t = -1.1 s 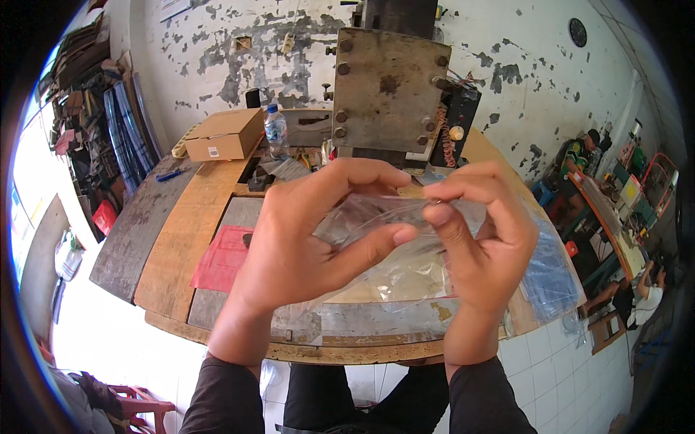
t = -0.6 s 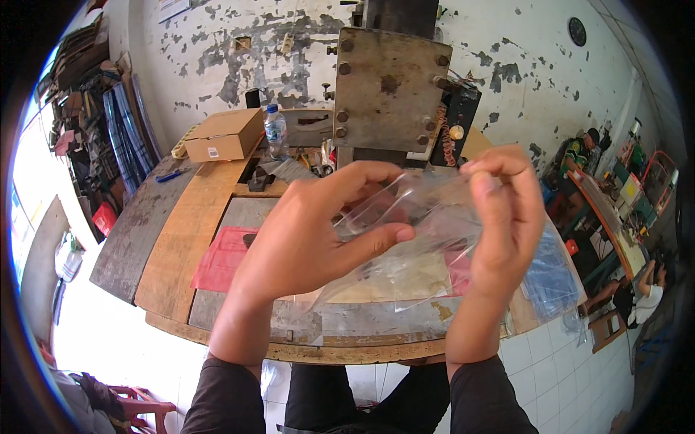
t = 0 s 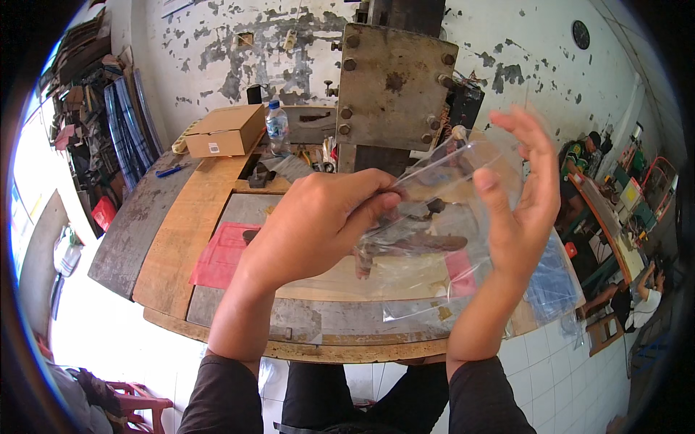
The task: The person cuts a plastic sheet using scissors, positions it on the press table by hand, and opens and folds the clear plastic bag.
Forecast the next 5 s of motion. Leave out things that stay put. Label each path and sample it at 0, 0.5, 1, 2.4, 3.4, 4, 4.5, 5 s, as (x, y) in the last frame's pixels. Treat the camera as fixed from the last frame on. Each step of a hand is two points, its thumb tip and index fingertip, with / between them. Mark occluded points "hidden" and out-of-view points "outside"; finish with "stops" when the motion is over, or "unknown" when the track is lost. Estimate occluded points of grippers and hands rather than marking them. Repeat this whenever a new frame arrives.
clear plastic bag: (440, 228) (450, 239) (422, 221) (376, 245) (385, 246) (389, 251) (382, 236) (377, 232)
left hand: (386, 200)/(386, 197) (403, 238)/(397, 199) (338, 175)/(321, 157) (337, 166)/(337, 141) (384, 222)/(379, 192) (360, 192)/(374, 175) (290, 146)/(312, 139) (301, 152)/(303, 145)
right hand: (480, 158)/(515, 124) (497, 166)/(520, 145) (547, 146)/(551, 138) (417, 238)/(441, 164) (410, 244)/(421, 208) (453, 251)/(458, 218) (479, 229)/(488, 196) (476, 231)/(488, 189)

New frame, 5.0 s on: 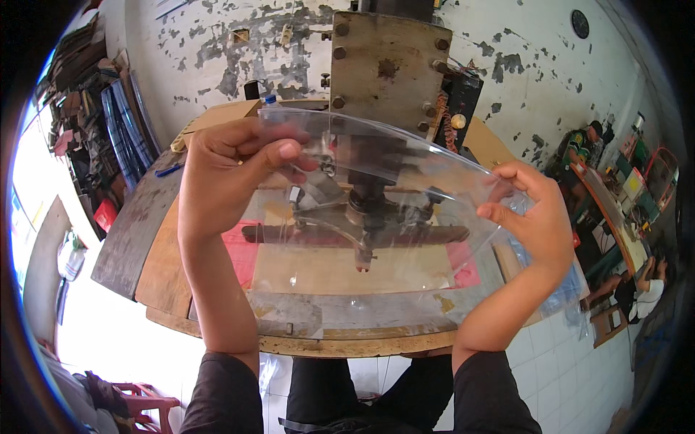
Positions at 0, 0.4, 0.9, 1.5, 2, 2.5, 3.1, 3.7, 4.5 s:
clear plastic bag: (375, 222) (399, 230) (435, 202) (448, 190) (400, 220) (427, 242) (457, 252) (440, 212) (410, 211)
left hand: (295, 143)/(298, 137) (389, 215)/(377, 158) (337, 251)/(317, 157) (337, 186)/(316, 112) (372, 170)/(361, 149) (407, 224)/(390, 185) (415, 245)/(411, 224) (335, 176)/(342, 138) (304, 146)/(294, 137)
right hand: (477, 220)/(489, 177) (422, 208)/(433, 168) (545, 144)/(553, 139) (573, 152)/(573, 144) (512, 154)/(553, 109) (474, 175)/(489, 160) (526, 168)/(534, 156) (576, 141)/(573, 139) (543, 138)/(545, 121)

